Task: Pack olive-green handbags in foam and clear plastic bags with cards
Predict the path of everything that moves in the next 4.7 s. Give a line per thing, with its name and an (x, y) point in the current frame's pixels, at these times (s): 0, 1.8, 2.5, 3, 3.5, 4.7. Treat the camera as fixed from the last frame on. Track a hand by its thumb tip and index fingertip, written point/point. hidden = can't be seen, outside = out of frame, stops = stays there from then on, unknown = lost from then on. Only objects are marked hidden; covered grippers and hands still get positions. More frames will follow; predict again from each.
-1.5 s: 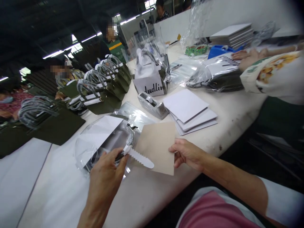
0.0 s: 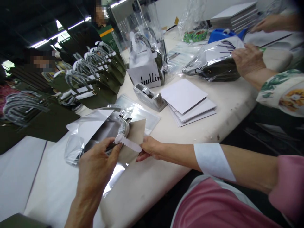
olive handbag in clear plastic bag: (94, 136) (108, 135) (94, 136) (82, 134) (81, 136) (141, 137)
left hand: (120, 144)/(117, 140) (92, 138)/(57, 116) (57, 111)/(45, 102) (22, 100)/(29, 105) outside (98, 84)/(100, 92)
right hand: (137, 149)/(134, 148) (117, 149)/(119, 154) (95, 134)/(102, 134) (67, 120)/(74, 122) unknown

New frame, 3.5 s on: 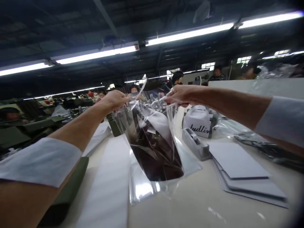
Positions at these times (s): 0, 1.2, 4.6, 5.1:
olive handbag in clear plastic bag: (154, 142) (189, 168) (196, 122) (196, 122)
olive-green handbag: (152, 120) (152, 120) (163, 142) (161, 147)
left hand: (131, 100)/(127, 106) (188, 125)/(184, 128) unknown
right hand: (163, 100)/(169, 104) (184, 143)/(187, 141) (149, 118)/(148, 119) (155, 120)/(151, 121)

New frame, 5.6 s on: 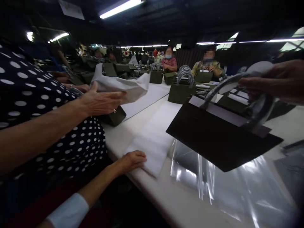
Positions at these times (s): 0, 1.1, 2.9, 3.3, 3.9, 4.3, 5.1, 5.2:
olive-green handbag: (223, 136) (160, 146) (150, 145) (150, 145) (150, 145) (153, 157) (156, 156) (157, 156)
white foam sheet: (156, 136) (148, 175) (166, 120) (161, 104) (157, 103) (160, 113) (152, 116) (152, 119)
left hand: (144, 163)/(147, 161) (145, 185)/(150, 183) (134, 104)/(133, 106) (150, 76)/(149, 75) (154, 77)/(143, 74) (144, 122)/(144, 119) (157, 124)/(147, 116) (154, 123)/(146, 118)
right hand: (237, 84)/(244, 93) (153, 112)/(161, 117) (176, 101)/(175, 102) (160, 82)/(153, 85) (157, 89)/(157, 84) (168, 105)/(167, 107) (159, 115)/(153, 118) (157, 115)/(152, 117)

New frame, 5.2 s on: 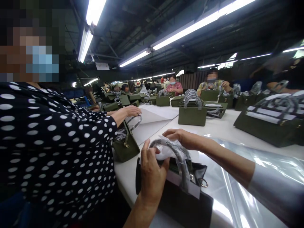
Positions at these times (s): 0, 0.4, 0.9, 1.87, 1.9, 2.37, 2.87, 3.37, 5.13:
olive-green handbag: (175, 192) (171, 178) (174, 192) (172, 177) (172, 176) outside outside outside hidden
white foam sheet: (165, 147) (167, 145) (169, 157) (152, 172) (151, 168) outside outside outside hidden
left hand: (168, 155)/(159, 151) (161, 154)/(161, 150) (170, 164)/(170, 169) outside/(157, 227) (151, 227)/(158, 226) unknown
right hand: (170, 146)/(165, 148) (169, 141)/(161, 141) (178, 153)/(180, 134) (184, 143)/(183, 137) (185, 142)/(183, 137) outside/(296, 174) outside unknown

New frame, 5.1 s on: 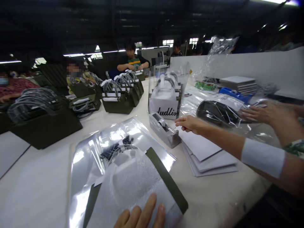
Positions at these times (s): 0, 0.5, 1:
right hand: (177, 125)/(175, 124) (178, 132)/(181, 132) (177, 144)/(183, 145)

